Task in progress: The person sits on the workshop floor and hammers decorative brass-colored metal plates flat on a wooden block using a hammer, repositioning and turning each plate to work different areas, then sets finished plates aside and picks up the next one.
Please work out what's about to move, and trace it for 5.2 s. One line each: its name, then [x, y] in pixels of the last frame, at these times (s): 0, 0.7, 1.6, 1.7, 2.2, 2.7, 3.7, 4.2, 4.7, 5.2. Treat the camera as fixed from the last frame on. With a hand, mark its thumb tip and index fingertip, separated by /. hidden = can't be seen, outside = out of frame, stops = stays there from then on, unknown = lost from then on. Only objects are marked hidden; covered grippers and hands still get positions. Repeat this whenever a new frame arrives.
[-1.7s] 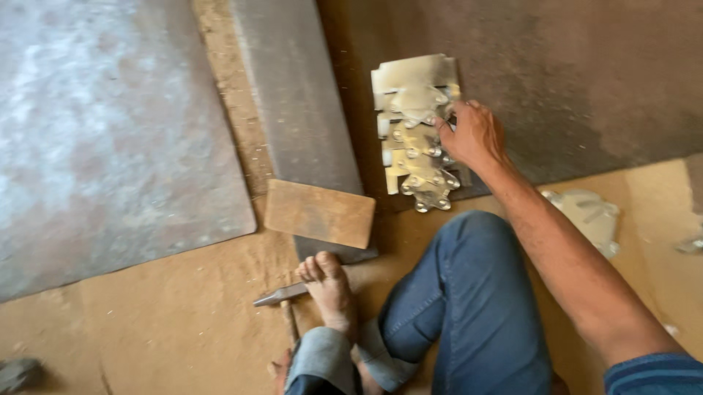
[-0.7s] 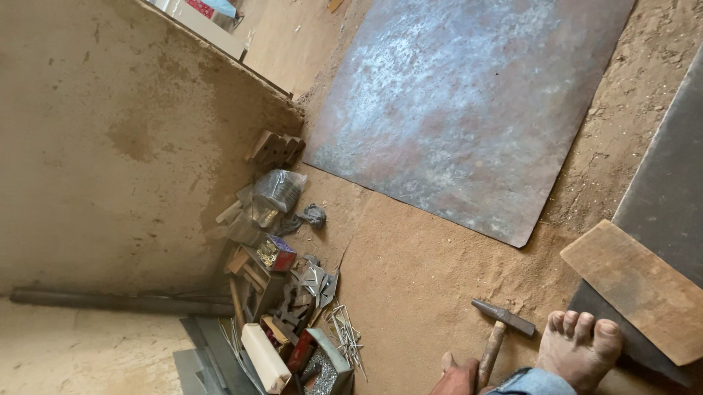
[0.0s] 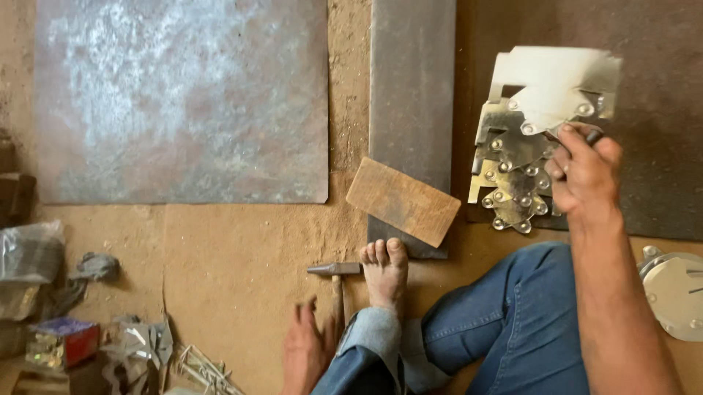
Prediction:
wooden-handled hammer: [337, 287] [337, 287] [337, 287] [337, 287] [335, 281] [325, 281] [374, 220] [365, 253] [320, 273] [384, 243]
dark steel punch: [582, 136] [474, 212] [481, 185] [483, 184] [491, 164] [418, 154] [432, 163] [411, 192] [415, 201] hidden
decorative brass plate: [554, 88] [348, 194] [401, 200] [401, 200] [392, 198] stops
rectangular wooden block: [402, 202] [402, 202] [457, 201] [459, 199] [452, 192] hidden hidden hidden hidden hidden
left hand: [325, 319]/[311, 303] [333, 241]/[339, 240] [380, 236]/[377, 242] [383, 235]/[378, 240] [346, 287]/[328, 270] [329, 329]/[322, 308] [362, 278]/[348, 239] [349, 317]/[336, 285] [351, 313]/[343, 299] [366, 302]/[348, 272]
right hand: [561, 133]/[569, 136] [446, 215]/[463, 202] [459, 175]/[456, 171] [461, 176]/[457, 173] [484, 164]/[482, 158] [405, 160]/[408, 155] [415, 170]/[415, 166] [405, 207]/[403, 203] [416, 212]/[402, 201] [420, 210]/[398, 194]

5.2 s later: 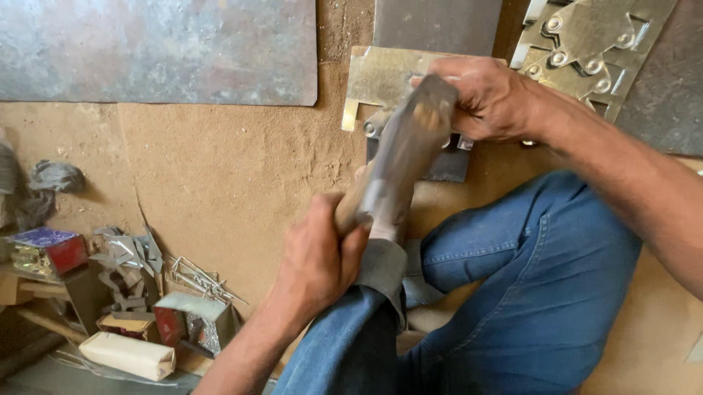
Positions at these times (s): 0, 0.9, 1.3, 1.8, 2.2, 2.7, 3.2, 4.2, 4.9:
wooden-handled hammer: [390, 165] [390, 165] [392, 127] [400, 118] [413, 137] [411, 122] [418, 103] [420, 93] [389, 128]
left hand: [363, 233]/[342, 197] [372, 218]/[342, 186] [365, 207]/[346, 189] [375, 202]/[355, 183] [377, 195]/[353, 169] [379, 192]/[361, 163] [386, 184]/[366, 163] [393, 178]/[367, 165] [373, 204]/[354, 187]
right hand: [436, 116]/[410, 94] [435, 114]/[417, 107] [436, 103]/[422, 105] [441, 97]/[420, 94] [440, 106]/[429, 92] [438, 89]/[424, 87] [442, 87]/[428, 70] [439, 71]/[430, 67] [430, 112]/[417, 102]

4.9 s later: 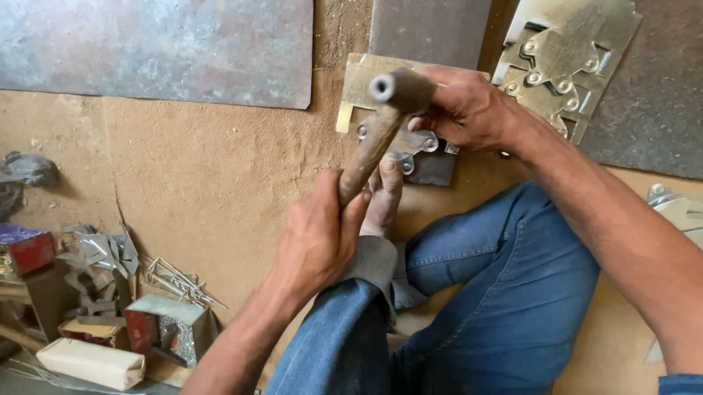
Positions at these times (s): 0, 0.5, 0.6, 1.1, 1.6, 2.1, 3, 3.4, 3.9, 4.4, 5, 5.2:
wooden-handled hammer: [381, 132] [391, 136] [389, 123] [394, 117] [400, 109] [408, 121] [415, 91] [347, 116] [323, 141] [349, 120] [351, 110] [358, 113]
dark steel punch: hidden hidden hidden hidden hidden hidden hidden [461, 25] [399, 72] hidden hidden hidden
left hand: [363, 204]/[345, 187] [365, 204]/[345, 180] [365, 199]/[345, 185] [371, 196]/[351, 179] [373, 190]/[353, 174] [376, 184]/[356, 166] [387, 172]/[362, 156] [341, 168]/[325, 165] [328, 195]/[316, 182] [340, 191]/[323, 175] stops
right hand: [417, 121]/[405, 111] [414, 120]/[409, 116] [419, 109]/[415, 107] [424, 101]/[412, 98] [426, 92]/[417, 94] [414, 106]/[409, 90] [415, 86]/[416, 63] [449, 32]/[445, 30] [382, 89]/[382, 85] [383, 111]/[374, 100] [387, 101]/[379, 94] [395, 98]/[380, 97]

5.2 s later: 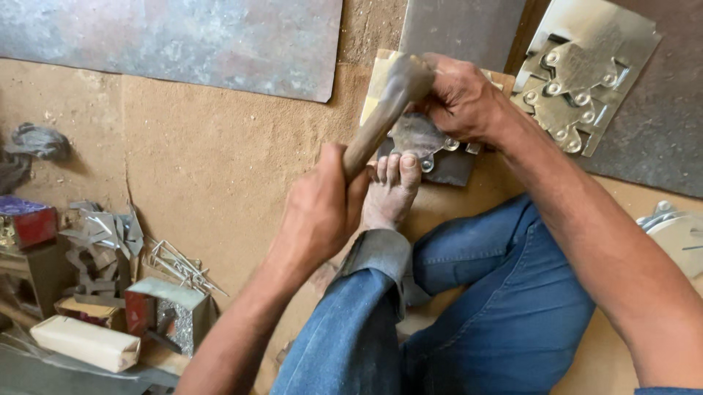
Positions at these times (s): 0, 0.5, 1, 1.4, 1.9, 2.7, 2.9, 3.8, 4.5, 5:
wooden-handled hammer: [387, 110] [390, 110] [392, 110] [391, 83] [398, 76] [412, 72] [401, 79] [384, 113] [386, 102] [393, 103]
left hand: [365, 180]/[344, 165] [367, 174]/[347, 160] [367, 167]/[345, 150] [376, 159]/[354, 146] [378, 158]/[360, 141] [382, 154]/[361, 141] [384, 153]/[362, 144] [369, 176]/[348, 161] [369, 172]/[350, 159] [366, 171]/[349, 159]
right hand: [419, 99]/[405, 97] [419, 89]/[405, 92] [418, 86]/[403, 90] [421, 81]/[410, 73] [429, 76]/[419, 77] [418, 74]/[412, 80] [424, 67]/[415, 63] [408, 106]/[401, 89] [410, 96]/[399, 87] [414, 91]/[401, 85]

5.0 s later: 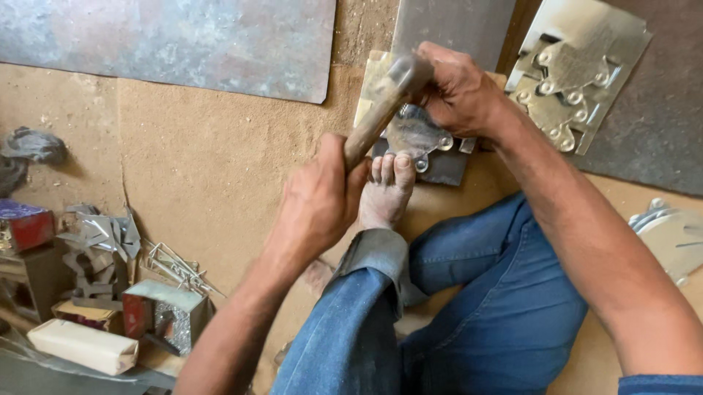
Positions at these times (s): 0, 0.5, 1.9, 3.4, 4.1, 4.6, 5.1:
wooden-handled hammer: [386, 104] [383, 100] [310, 192] [321, 197] stops
dark steel punch: hidden hidden [469, 19] [518, 47] [559, 96] [555, 93] [581, 89]
left hand: [361, 172]/[344, 160] [366, 162]/[344, 143] [323, 224]/[320, 225] [329, 231]/[321, 231] stops
right hand: [407, 91]/[395, 86] [403, 84]/[396, 75] [459, 15]/[447, 17] [500, 19]/[501, 18] [544, 105]/[573, 79] [547, 89]/[586, 81] [553, 91]/[601, 78]

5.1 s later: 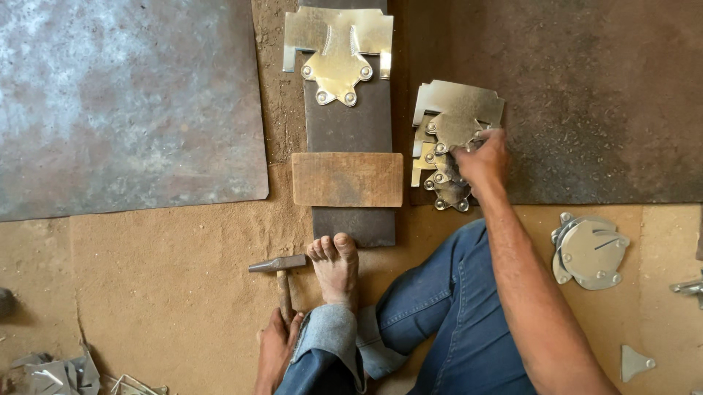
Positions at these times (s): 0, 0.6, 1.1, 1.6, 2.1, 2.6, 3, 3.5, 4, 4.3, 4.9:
wooden-handled hammer: [282, 283] [282, 283] [282, 283] [282, 283] [283, 287] [293, 232] [325, 183] [327, 209] [285, 259] [348, 284] [350, 233]
dark steel punch: [471, 144] [494, 137] [404, 233] [393, 234] [363, 153] [364, 133] [368, 133] [374, 132] [364, 183] [372, 139] [367, 154]
decorative brass plate: [459, 116] [466, 106] [363, 179] [358, 186] [350, 191] stops
left hand: [299, 313]/[289, 315] [300, 313]/[289, 317] [301, 313]/[292, 317] [300, 314]/[292, 316] [300, 333]/[303, 337] [292, 300]/[277, 286] [302, 270]/[281, 247] [311, 274]/[295, 273] [291, 309]/[282, 305] [320, 313]/[307, 296] [328, 284]/[313, 272]
right hand: [452, 150]/[483, 133] [473, 128]/[478, 127] [377, 226]/[384, 222] [374, 234]/[380, 236] [348, 164]/[349, 156] [350, 143]/[351, 138] [346, 150]/[344, 149] [365, 143]/[364, 139] [361, 196]/[359, 190] [368, 149]/[363, 153] [363, 170]/[359, 171]

